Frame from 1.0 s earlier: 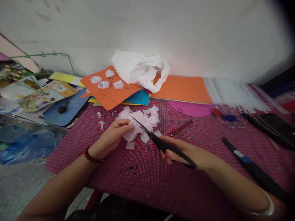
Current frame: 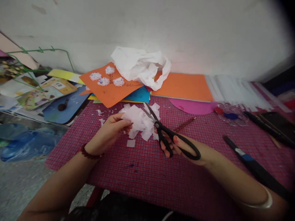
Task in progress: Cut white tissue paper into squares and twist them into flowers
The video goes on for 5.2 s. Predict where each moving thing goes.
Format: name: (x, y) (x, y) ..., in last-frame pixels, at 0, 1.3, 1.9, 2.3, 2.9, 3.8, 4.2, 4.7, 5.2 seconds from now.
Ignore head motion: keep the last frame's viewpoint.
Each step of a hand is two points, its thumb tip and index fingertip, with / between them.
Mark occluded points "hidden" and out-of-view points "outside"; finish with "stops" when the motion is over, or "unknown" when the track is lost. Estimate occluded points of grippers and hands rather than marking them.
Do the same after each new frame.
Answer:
black-handled scissors: (164, 131) (160, 140) (162, 136) (160, 140) (160, 139) (177, 128) (207, 151) (210, 159) (220, 161)
dark red pencil: (185, 124) (185, 124) (185, 124) (185, 124) (185, 124) (185, 124) (185, 124) (185, 124) (190, 120)
small white tissue strip: (130, 115) (128, 117) (128, 116) (132, 121) (136, 124) (135, 124) hidden hidden hidden
left hand: (132, 123)/(131, 125) (133, 122)/(135, 120) (131, 121)/(130, 120) (135, 126)/(138, 125) (140, 131)/(140, 131) (135, 122)/(135, 120) (127, 116)/(128, 111) (152, 127)/(153, 126) (185, 126)/(187, 117)
right hand: (174, 138)/(161, 143) (169, 149)/(155, 146) (172, 145)/(160, 149) (172, 153)/(162, 155) (169, 150)/(156, 146) (196, 139)/(168, 136) (212, 164)/(204, 142) (213, 176)/(215, 158) (229, 178)/(222, 161)

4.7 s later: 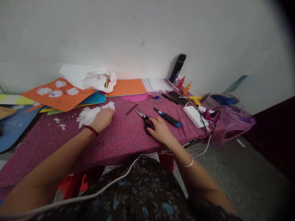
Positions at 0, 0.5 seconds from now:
left hand: (110, 116)/(112, 117) (132, 110)/(134, 105)
right hand: (149, 128)/(149, 120) (154, 125)/(151, 119)

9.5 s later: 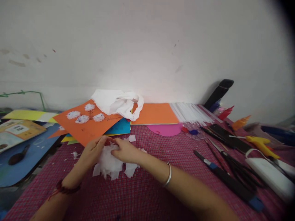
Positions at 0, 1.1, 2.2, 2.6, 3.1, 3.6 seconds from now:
right hand: (111, 152)/(110, 142) (114, 149)/(114, 147) (135, 145)/(126, 149) (128, 142)/(128, 143) (125, 150)/(120, 147) (147, 168)/(142, 167)

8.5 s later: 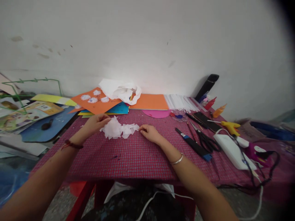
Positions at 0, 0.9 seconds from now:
left hand: (110, 121)/(107, 123) (93, 131)/(92, 133)

